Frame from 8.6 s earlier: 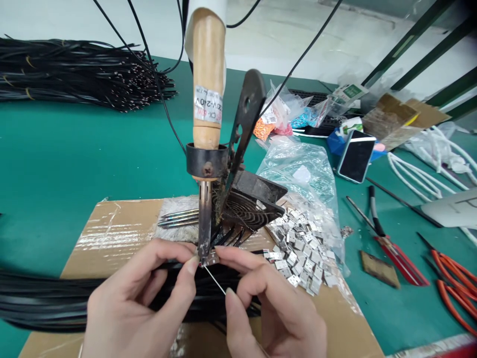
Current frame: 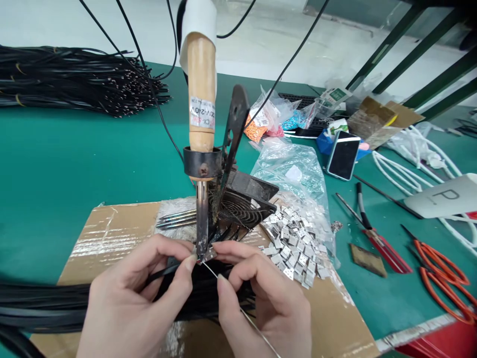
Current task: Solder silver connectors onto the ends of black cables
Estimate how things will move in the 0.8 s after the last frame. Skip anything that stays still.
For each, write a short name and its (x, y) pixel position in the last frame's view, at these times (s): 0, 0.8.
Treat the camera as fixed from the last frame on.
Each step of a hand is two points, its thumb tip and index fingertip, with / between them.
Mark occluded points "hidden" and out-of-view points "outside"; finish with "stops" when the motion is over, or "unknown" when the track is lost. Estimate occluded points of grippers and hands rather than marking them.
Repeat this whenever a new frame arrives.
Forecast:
left hand: (193, 259)/(190, 264) (192, 264)/(191, 275)

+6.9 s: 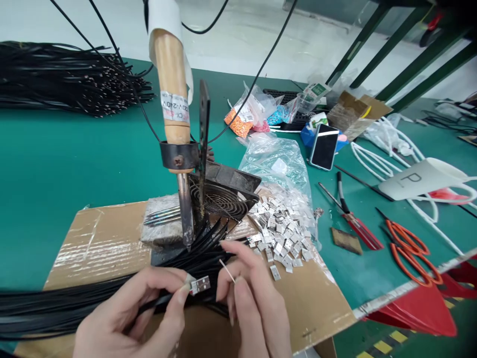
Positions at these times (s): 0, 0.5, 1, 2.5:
thin silver solder wire: (233, 278) (221, 296) (225, 289) (223, 290)
right hand: (236, 275)/(222, 248) (207, 275)/(212, 292) (215, 275)/(215, 289) (211, 261)/(210, 281)

